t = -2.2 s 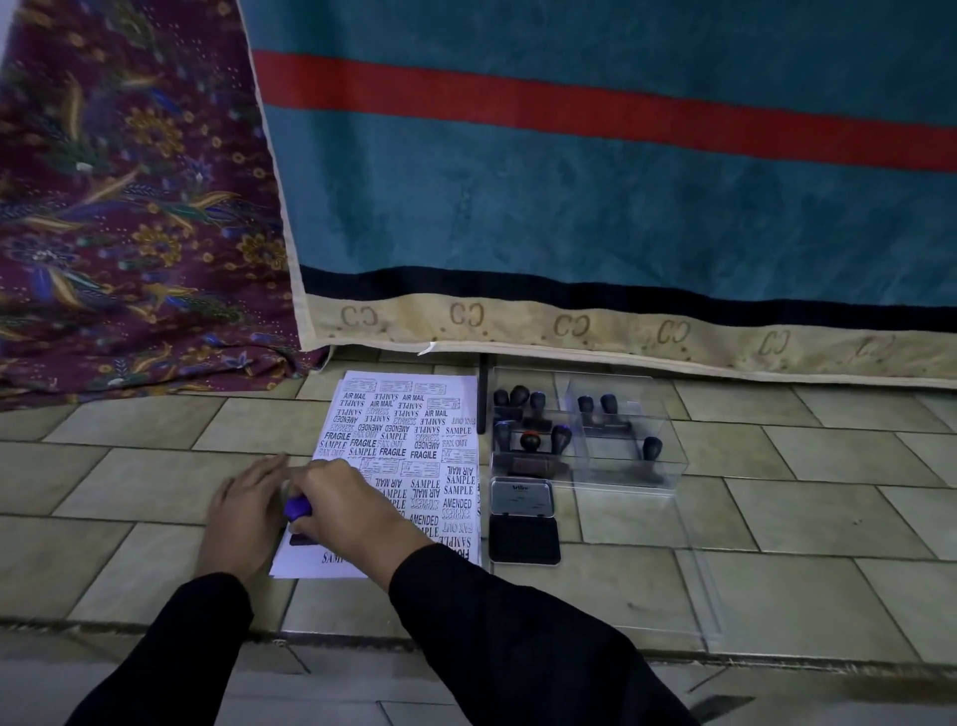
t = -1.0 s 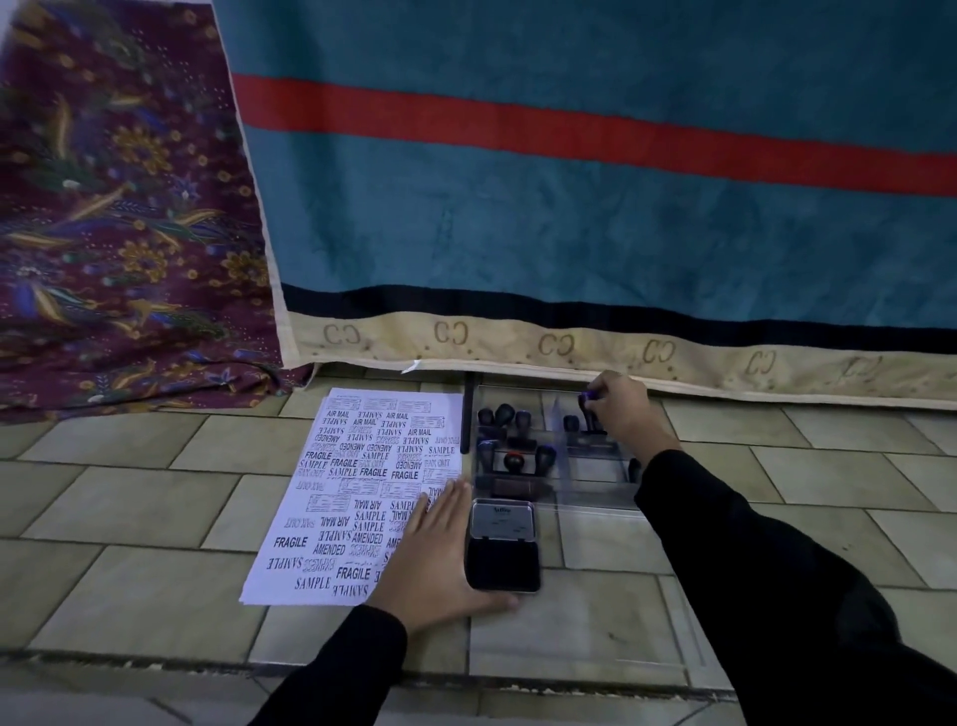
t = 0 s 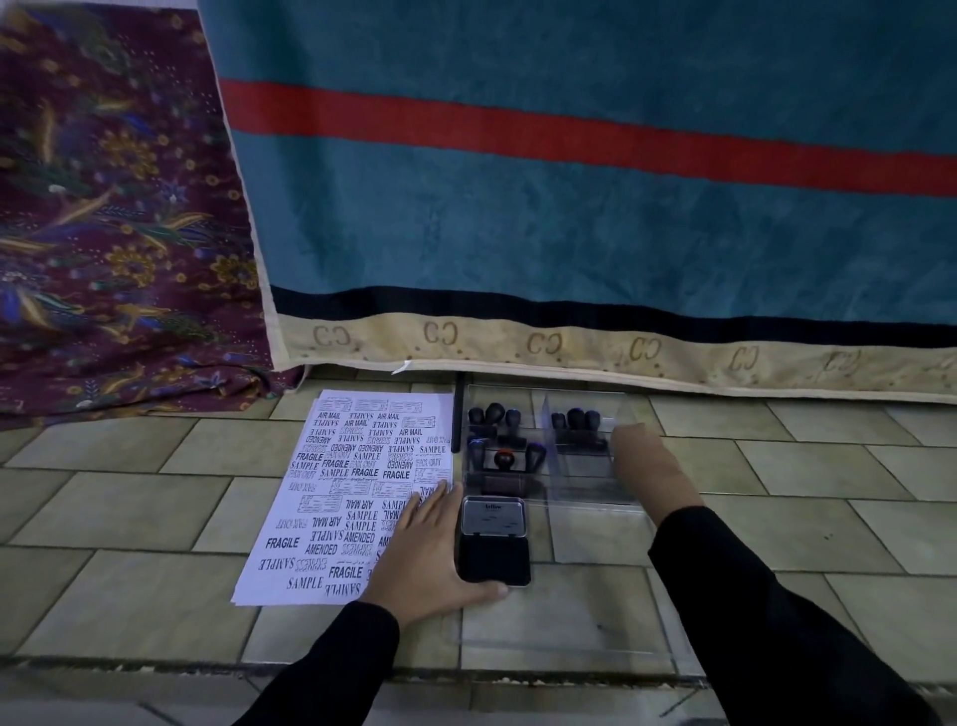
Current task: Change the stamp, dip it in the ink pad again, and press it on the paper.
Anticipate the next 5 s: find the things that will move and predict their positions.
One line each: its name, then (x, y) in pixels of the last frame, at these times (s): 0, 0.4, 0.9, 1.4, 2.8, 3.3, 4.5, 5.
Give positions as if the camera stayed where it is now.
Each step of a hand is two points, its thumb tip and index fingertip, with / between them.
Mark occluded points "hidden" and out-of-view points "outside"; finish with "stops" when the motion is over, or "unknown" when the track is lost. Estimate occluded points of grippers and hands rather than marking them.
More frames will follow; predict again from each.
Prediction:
blue-purple-handled rubber stamp: (610, 458) (607, 453) (517, 504) (494, 552) (502, 518) (308, 538) (243, 564) (262, 555)
left hand: (514, 591)/(463, 475) (510, 588)/(462, 474) (511, 584)/(467, 474) (510, 587)/(464, 475) (440, 480)/(450, 470) (238, 521)/(265, 496) (228, 551)/(265, 499) (227, 542)/(256, 498)
right hand: (624, 447)/(618, 442) (609, 457)/(612, 435) (513, 502)/(505, 476) (487, 549)/(485, 524) (495, 514)/(493, 489) (311, 534)/(310, 502) (272, 545)/(256, 547) (272, 553)/(267, 533)

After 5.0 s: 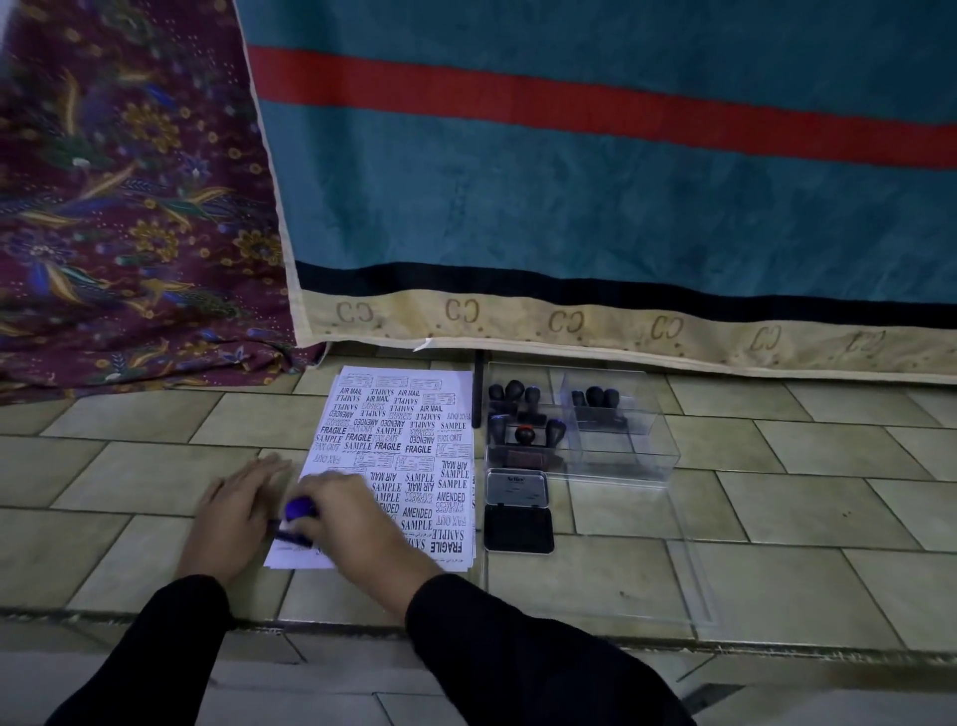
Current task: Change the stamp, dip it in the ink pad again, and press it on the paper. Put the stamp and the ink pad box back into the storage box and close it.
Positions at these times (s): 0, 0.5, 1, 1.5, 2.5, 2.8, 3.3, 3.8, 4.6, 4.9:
blue-purple-handled rubber stamp: (298, 519) (622, 366) (600, 384) (615, 391) stops
Artline ink pad: (517, 513) (517, 513) (517, 513) (517, 513) (520, 521) (521, 525) (512, 525) (618, 413) (605, 442) (612, 446)
left hand: (257, 510)/(284, 469) (497, 505)/(451, 428) (542, 565)/(480, 451) (540, 553)/(483, 452) (537, 560)/(486, 452) (486, 453)/(478, 447) (473, 450)/(467, 430) (467, 456)/(467, 436) (458, 430)/(463, 422) (470, 434)/(475, 438)
right hand: (306, 519)/(300, 500) (627, 362)/(631, 350) (605, 383)/(601, 376) (567, 431)/(561, 434) (531, 510)/(544, 507) (518, 530)/(522, 496) (524, 530)/(509, 498) (611, 432)/(608, 392) (604, 459)/(593, 438) (648, 456)/(675, 463)

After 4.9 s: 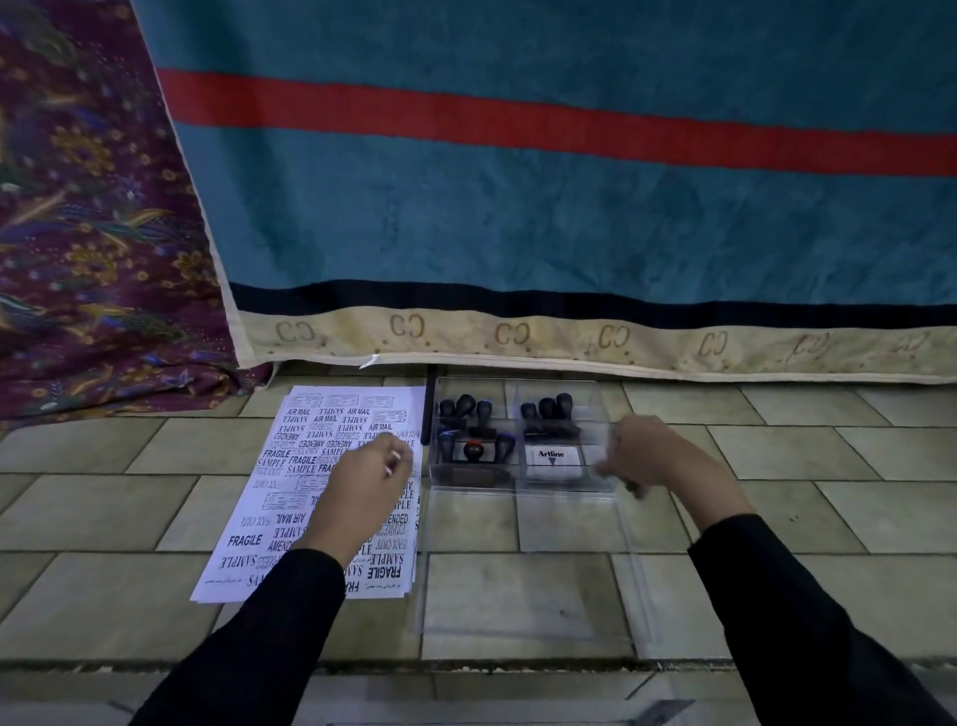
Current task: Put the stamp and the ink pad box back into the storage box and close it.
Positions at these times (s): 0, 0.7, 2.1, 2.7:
purple-handled rubber stamp: (564, 412) (564, 412) (564, 412) (569, 450)
blue-purple-handled rubber stamp: (564, 403) (564, 403) (564, 403) (569, 440)
Artline ink pad: (553, 458) (553, 458) (553, 458) (555, 513)
clear plastic storage box: (522, 437) (522, 437) (522, 437) (524, 493)
clear plastic box lid: (531, 570) (528, 499) (520, 423) (522, 468)
left hand: (409, 454)/(414, 457) (417, 479)/(409, 490) (435, 427)/(433, 422) (428, 468)/(426, 458)
right hand: (592, 468)/(617, 475) (633, 502)/(648, 507) (614, 431)/(608, 434) (628, 473)/(623, 482)

